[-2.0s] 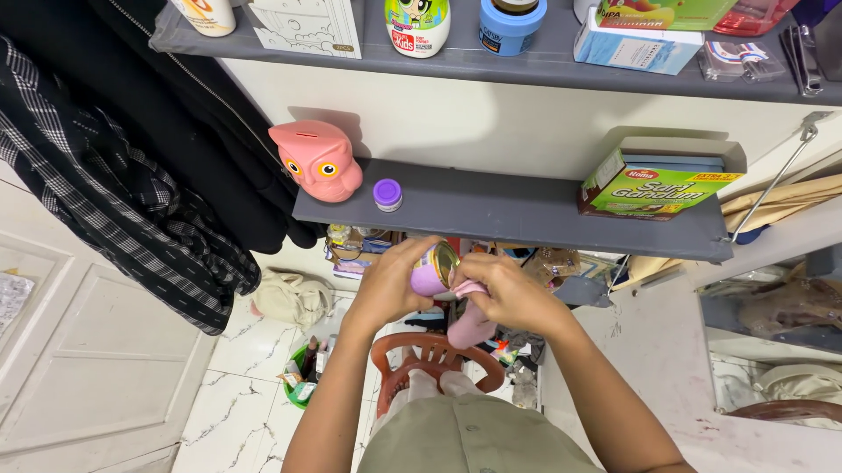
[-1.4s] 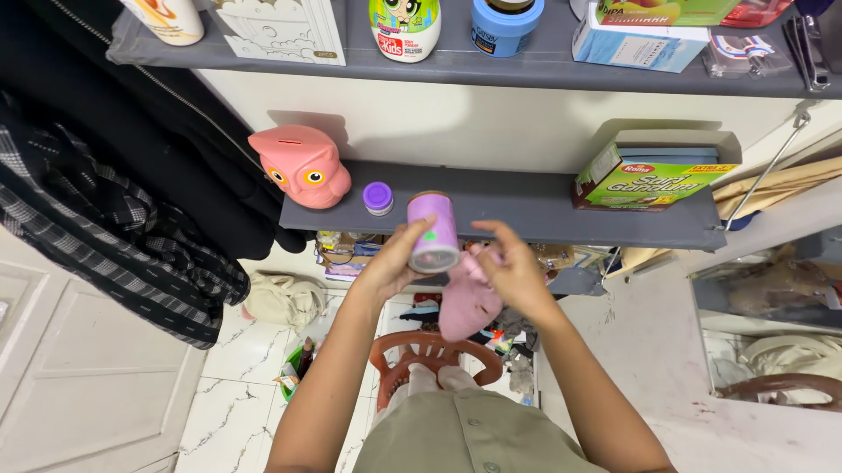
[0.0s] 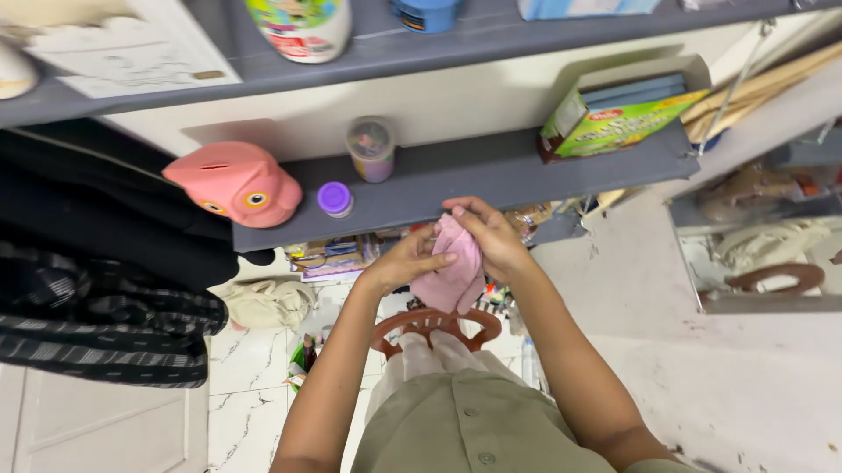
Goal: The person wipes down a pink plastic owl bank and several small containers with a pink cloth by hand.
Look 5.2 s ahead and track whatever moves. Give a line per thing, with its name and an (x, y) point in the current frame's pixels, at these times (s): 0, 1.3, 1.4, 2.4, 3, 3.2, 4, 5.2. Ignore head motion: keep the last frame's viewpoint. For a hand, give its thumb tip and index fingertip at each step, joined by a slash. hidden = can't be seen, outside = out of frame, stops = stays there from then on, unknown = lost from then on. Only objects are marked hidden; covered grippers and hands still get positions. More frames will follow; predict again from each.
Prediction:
pink cloth: (450, 269) (414, 281) (410, 267) (418, 243) (422, 296) (445, 329) (498, 319) (504, 287)
clear plastic box with white handle: hidden hidden hidden hidden (396, 255) (401, 290) (431, 277) (429, 264)
left hand: (448, 251)/(452, 230) (375, 297)/(374, 292) (363, 303)/(361, 297) (344, 329)/(340, 320) (371, 317)/(347, 290) (407, 321)/(364, 260) (455, 291)/(416, 239) (458, 288)/(406, 250)
right hand: (459, 214)/(448, 208) (412, 242)/(428, 249) (405, 234)/(417, 232) (397, 216)/(399, 197) (412, 273)/(407, 237) (423, 287)/(418, 255) (463, 286)/(440, 224) (516, 202)/(523, 193)

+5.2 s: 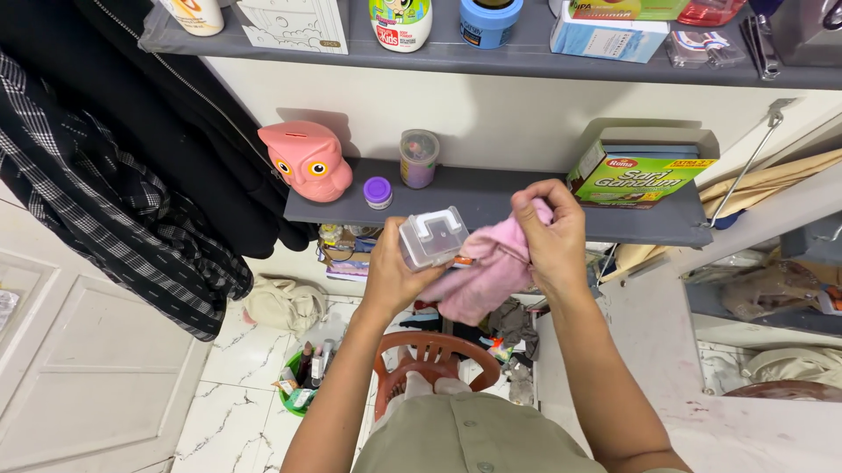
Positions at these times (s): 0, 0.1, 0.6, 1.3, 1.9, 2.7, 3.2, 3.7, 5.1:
pink cloth: (489, 269) (484, 265) (439, 314) (467, 278) (490, 286) (483, 302) (461, 294) (502, 289) (465, 305)
left hand: (452, 265)/(417, 226) (451, 269)/(420, 224) (443, 272)/(431, 238) (462, 267)/(437, 234) (447, 256)/(428, 225) (437, 253)/(440, 219) (433, 244)/(429, 208) (435, 242)/(418, 205) (435, 280)/(438, 231)
right hand: (510, 201)/(518, 196) (501, 207)/(506, 198) (449, 251)/(452, 239) (473, 235)/(480, 228) (498, 230)/(492, 206) (473, 248)/(475, 232) (471, 251)/(473, 236) (511, 239)/(526, 215) (457, 258)/(458, 249)

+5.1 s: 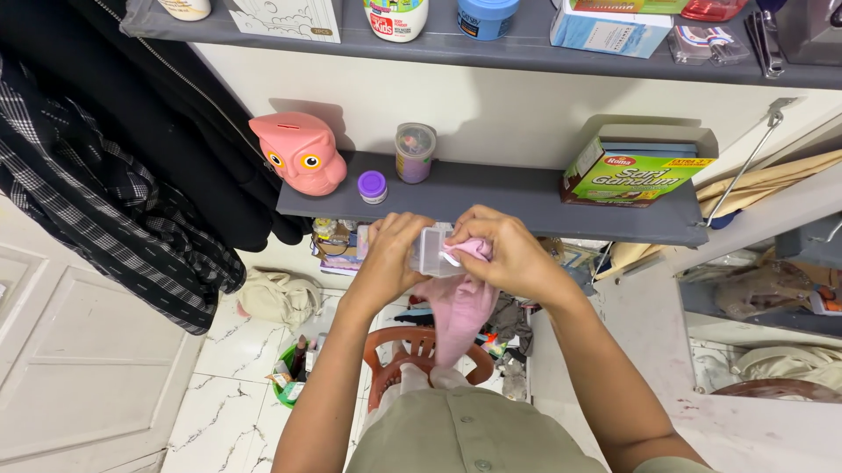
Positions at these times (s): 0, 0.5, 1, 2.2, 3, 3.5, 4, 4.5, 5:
pink cloth: (460, 302) (474, 272) (472, 295) (497, 287) (499, 294) (489, 289) (526, 279) (484, 300) (506, 289)
clear plastic box with white handle: (428, 248) (435, 252) (435, 253) (433, 240) (440, 242) (452, 237) (440, 234) (445, 240) (450, 247)
left hand: (430, 277)/(434, 227) (436, 283)/(439, 233) (441, 276)/(440, 228) (426, 262)/(443, 220) (438, 258)/(457, 222) (455, 254)/(452, 212) (437, 256)/(462, 226) (443, 259)/(470, 234) (444, 266)/(465, 235)
right hand: (453, 254)/(453, 246) (455, 245)/(468, 244) (456, 244)/(472, 240) (482, 247)/(492, 238) (488, 250)/(491, 246) (508, 228)/(510, 218) (514, 223)/(515, 216) (509, 244)/(500, 233) (506, 233)/(507, 226)

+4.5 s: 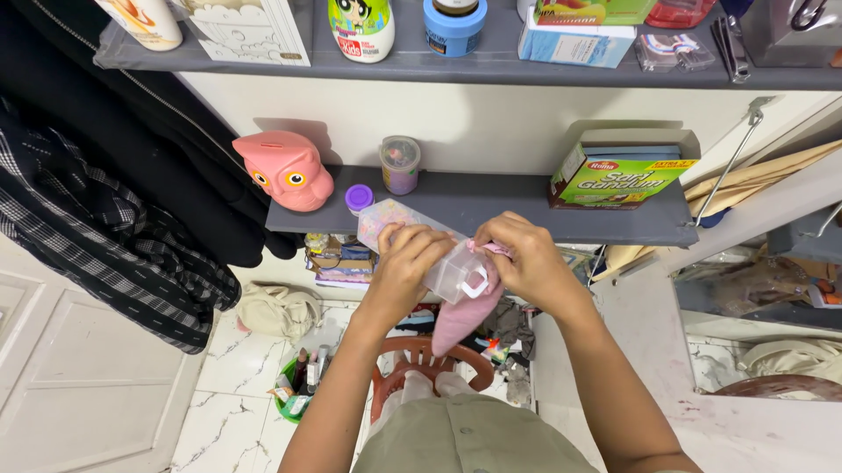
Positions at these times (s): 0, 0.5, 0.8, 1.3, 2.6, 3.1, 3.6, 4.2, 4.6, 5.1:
pink cloth: (467, 310) (490, 297) (483, 283) (475, 302) (446, 298) (455, 292) (468, 314) (433, 336) (446, 333) (451, 316)
clear plastic box with white handle: (428, 251) (433, 257) (442, 252) (439, 248) (429, 239) (407, 219) (433, 251) (401, 245) (398, 242) (416, 252)
left hand: (427, 269)/(451, 244) (429, 276)/(447, 245) (457, 282)/(436, 237) (462, 278)/(440, 231) (436, 264)/(412, 227) (430, 240)/(394, 211) (416, 233)/(407, 207) (370, 216)/(395, 199) (381, 213)/(387, 194) (420, 232)/(413, 201)
right hand: (490, 252)/(480, 242) (487, 241)/(488, 234) (494, 217)/(494, 211) (477, 222)/(475, 220) (449, 244)/(454, 234) (461, 256)/(454, 248) (455, 234)/(468, 222) (436, 290)/(420, 271) (432, 285)/(411, 269) (443, 239)/(441, 222)

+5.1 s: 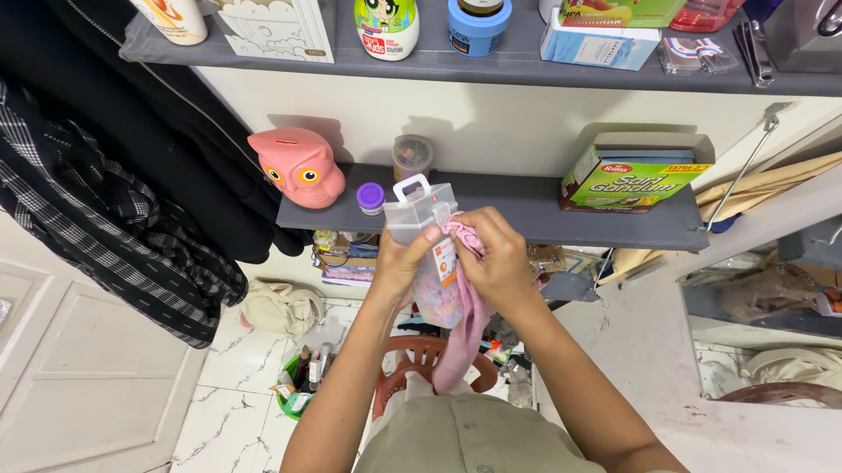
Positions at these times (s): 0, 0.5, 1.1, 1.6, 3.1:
pink cloth: (463, 315) (455, 306) (445, 309) (443, 282) (446, 305)
clear plastic box with white handle: (429, 251) (418, 242) (392, 231) (394, 235) (395, 238)
left hand: (434, 231)/(426, 200) (407, 214)/(404, 192) (362, 205)/(389, 192) (348, 205)/(387, 195) (343, 205)/(369, 194)
right hand: (456, 238)/(456, 222) (457, 254)/(449, 240) (445, 274)/(445, 265) (444, 285)/(432, 270) (440, 288)/(440, 276)

